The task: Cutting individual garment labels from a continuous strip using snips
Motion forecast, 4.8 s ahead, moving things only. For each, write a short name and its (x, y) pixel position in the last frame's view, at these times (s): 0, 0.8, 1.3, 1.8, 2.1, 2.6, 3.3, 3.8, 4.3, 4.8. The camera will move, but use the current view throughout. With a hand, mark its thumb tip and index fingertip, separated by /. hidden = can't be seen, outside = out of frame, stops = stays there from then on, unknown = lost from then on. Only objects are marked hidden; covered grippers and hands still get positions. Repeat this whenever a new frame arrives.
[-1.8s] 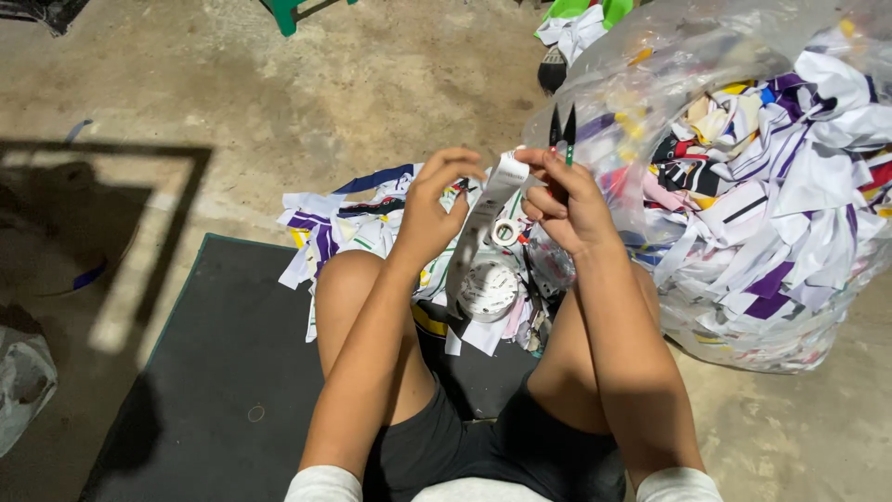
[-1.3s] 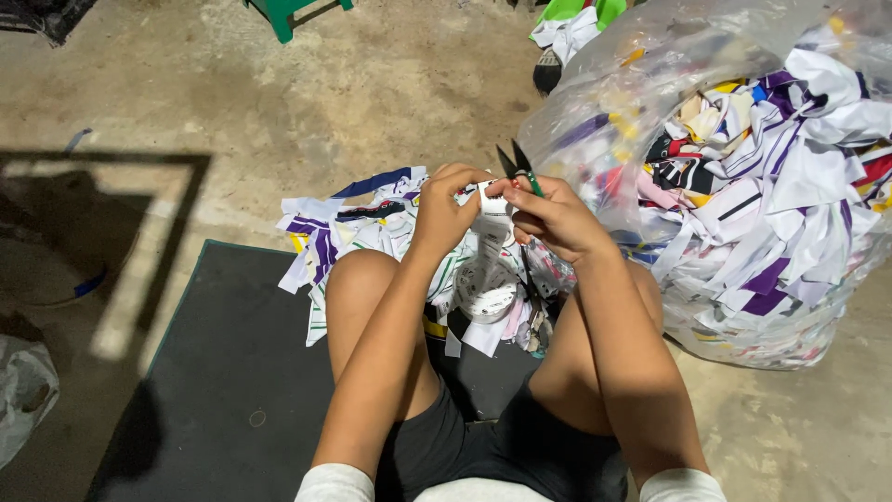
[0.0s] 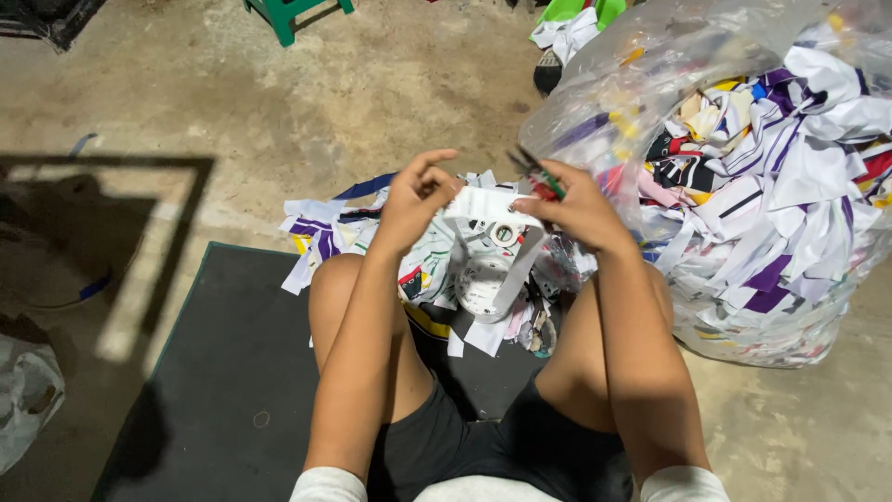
red and green thread snips: (539, 174) (530, 182) (529, 188) (524, 202) (548, 177) (637, 137) (626, 152) (559, 185) (579, 170) (593, 152)
white printed label strip: (499, 209) (489, 211) (495, 227) (500, 234) (493, 202) (493, 176) (448, 162) (521, 227) (517, 248) (489, 216)
left hand: (456, 188)/(453, 150) (468, 207)/(470, 170) (491, 221)/(496, 212) (506, 246)/(511, 214) (479, 202)/(478, 183) (438, 172)/(424, 147) (390, 168)/(379, 166) (509, 238)/(518, 200) (515, 251)/(522, 238) (493, 204)/(487, 170)
right hand: (513, 205)/(515, 166) (508, 213)/(508, 171) (511, 225)/(509, 189) (505, 232)/(500, 190) (520, 211)/(522, 181) (590, 171)/(605, 144) (582, 178)/(594, 158) (533, 206)/(536, 180) (541, 201)/(550, 172) (564, 169)/(567, 168)

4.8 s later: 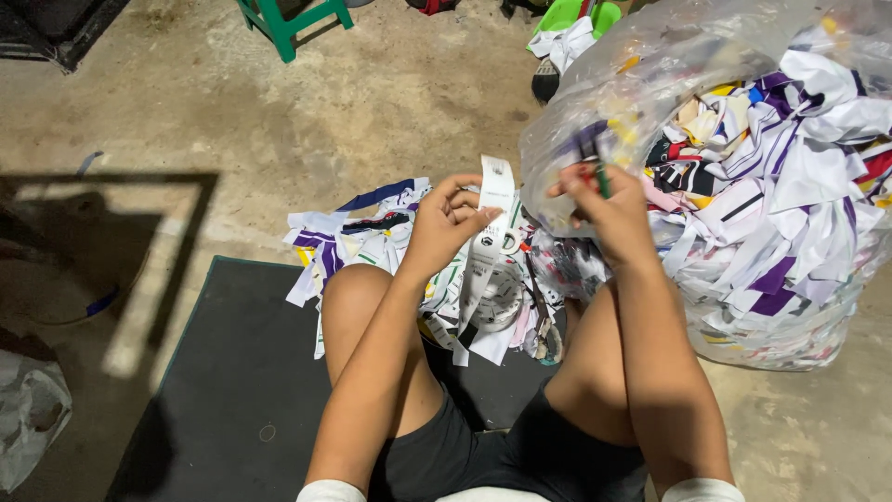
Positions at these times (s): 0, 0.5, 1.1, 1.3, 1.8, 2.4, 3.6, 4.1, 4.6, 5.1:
red and green thread snips: (592, 160) (565, 169) (574, 171) (567, 177) (535, 223) stops
white printed label strip: (491, 226) (508, 223) (499, 239) (479, 233) (489, 236) (497, 235) stops
left hand: (495, 214)/(487, 180) (512, 229)/(486, 155) (509, 232)/(515, 200) (487, 217)/(491, 183) (507, 231)/(511, 194) (510, 233)/(514, 194) stops
right hand: (564, 178)/(567, 176) (527, 196)/(542, 176) (542, 195)/(556, 176) (578, 174)/(557, 194) (548, 216)/(565, 248) (537, 217)/(568, 250) (536, 218)/(569, 248) (536, 217)/(569, 248) (538, 217)/(566, 247) (533, 218)/(561, 249)

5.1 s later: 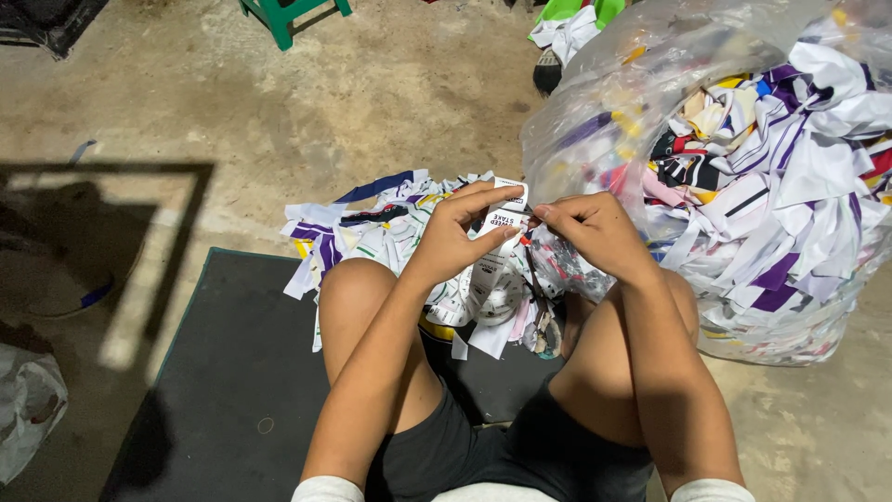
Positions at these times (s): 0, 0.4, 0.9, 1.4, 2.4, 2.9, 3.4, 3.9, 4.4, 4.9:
red and green thread snips: (532, 215) (530, 213) (528, 213) (522, 213) (551, 183) (584, 168) (572, 178) (552, 201) (543, 198) (547, 191)
white printed label strip: (505, 231) (504, 232) (504, 233) (505, 236) (508, 247) (496, 240) (501, 229) (506, 263) (501, 249) (497, 248)
single white garment label: hidden hidden hidden hidden (513, 180) (524, 177) (541, 195) (529, 230) (508, 208) (507, 204)
left hand: (516, 231)/(523, 189) (515, 234)/(522, 194) (514, 233)/(521, 195) (522, 238)/(530, 198) (523, 241)/(519, 174) (514, 230)/(504, 167) (515, 225)/(483, 149) (531, 254)/(519, 170) (513, 228)/(497, 168) (512, 214)/(507, 206)
right hand: (537, 212)/(565, 244) (535, 214)/(564, 245) (534, 213)/(562, 246) (532, 216)/(552, 245) (529, 197)/(538, 206) (558, 185)/(561, 187) (553, 190)/(558, 188) (535, 216)/(542, 225) (526, 218)/(531, 218) (528, 208)/(533, 211)

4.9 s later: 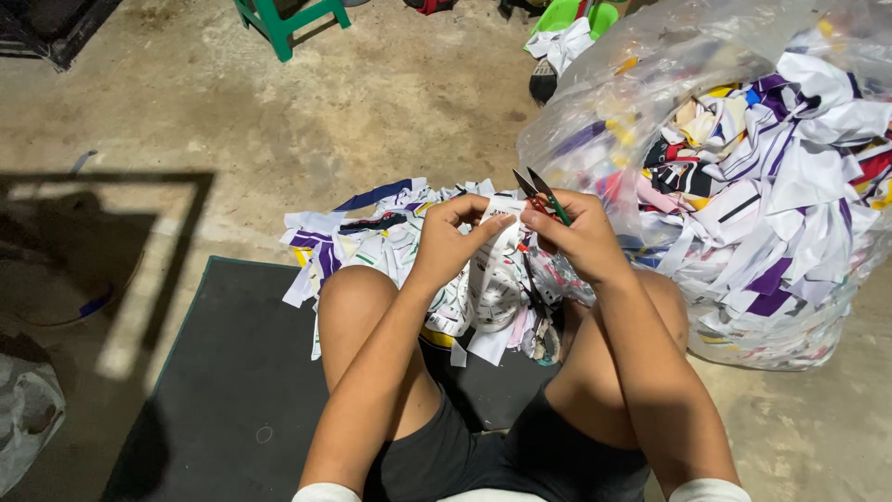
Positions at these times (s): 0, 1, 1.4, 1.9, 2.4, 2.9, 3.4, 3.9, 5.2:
red and green thread snips: (542, 198) (538, 196) (522, 208) (537, 200) (526, 203) (543, 205) (540, 181) (503, 281) (549, 185)
white printed label strip: (493, 254) (483, 253) (482, 259) (482, 257) (482, 257) (491, 258) (500, 236) (479, 288) (507, 231)
single white garment label: (503, 211) (493, 207) (490, 209) (492, 210) (493, 211) (501, 217) (475, 216) (416, 226) hidden
left hand: (509, 220)/(503, 213) (501, 209)/(505, 200) (504, 213)/(508, 205) (503, 212)/(509, 207) (504, 212)/(510, 206) (512, 225)/(508, 205) (493, 218)/(493, 211) (428, 230)/(429, 226) (518, 203)/(515, 213)
right hand: (524, 214)/(529, 218) (552, 196)/(530, 193) (533, 214)/(515, 201) (545, 201)/(530, 196) (535, 211)/(522, 198) (521, 212)/(523, 215) (524, 191)/(529, 193) (509, 275)/(514, 278) (518, 217)/(528, 197)

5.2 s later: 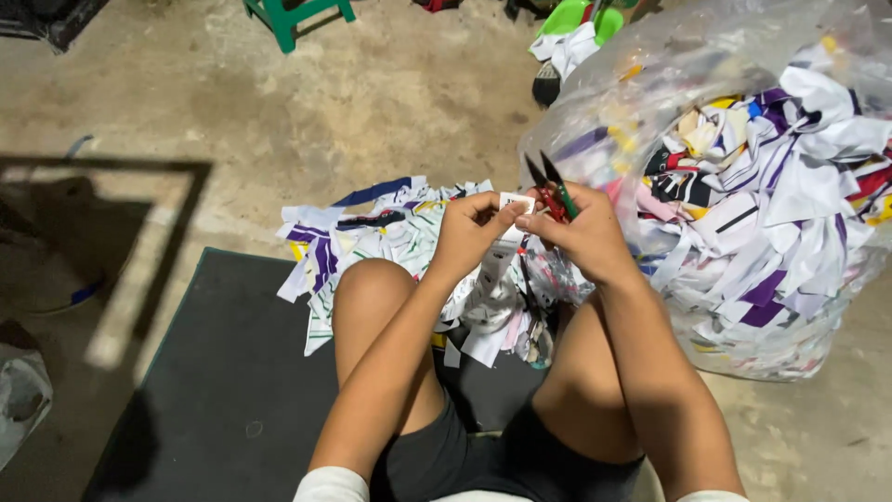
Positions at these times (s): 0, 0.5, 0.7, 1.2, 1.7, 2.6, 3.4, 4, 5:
red and green thread snips: (551, 190) (621, 167) (658, 170) (669, 206) (684, 198) (787, 222) (583, 191) (597, 182) (553, 225)
white printed label strip: (507, 234) (528, 221) (545, 212) (528, 216) (507, 196) (534, 216) (523, 240) (535, 237) (481, 231)
left hand: (519, 207)/(516, 217) (517, 241)/(521, 225) (491, 247)/(497, 233) (433, 214)/(436, 209) (386, 178)/(386, 164) (376, 187)/(382, 164) (524, 260)/(525, 236) (533, 273)/(544, 251) (498, 232)/(497, 189)
right hand: (519, 221)/(529, 201) (577, 186)/(590, 176) (609, 183)/(619, 176) (623, 224)/(626, 217) (654, 235)/(648, 220) (746, 205)/(751, 214) (545, 195)/(554, 194) (554, 195)/(562, 194) (541, 238)/(543, 225)

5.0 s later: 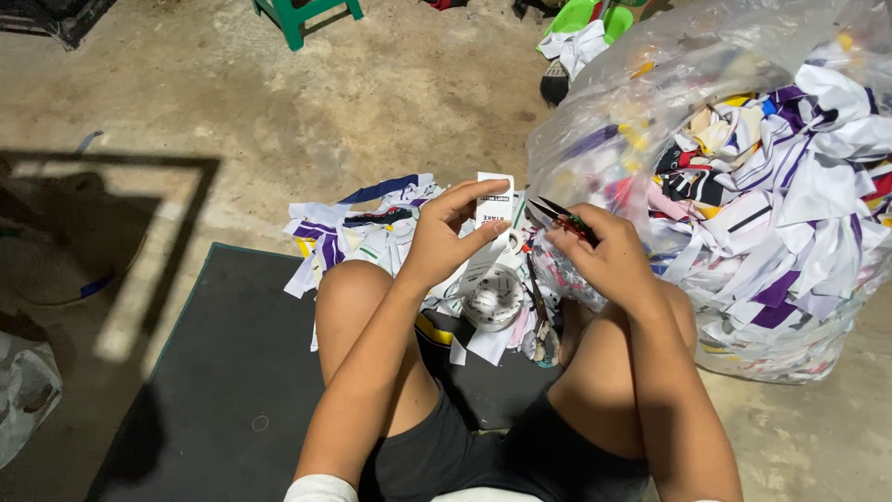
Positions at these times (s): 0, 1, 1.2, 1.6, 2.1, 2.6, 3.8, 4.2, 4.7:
red and green thread snips: (563, 220) (540, 233) stops
white printed label strip: (491, 226) (509, 236) stops
left hand: (508, 227)/(507, 184) (524, 245)/(529, 196) stops
right hand: (551, 234)/(553, 221) (537, 228)/(556, 236) stops

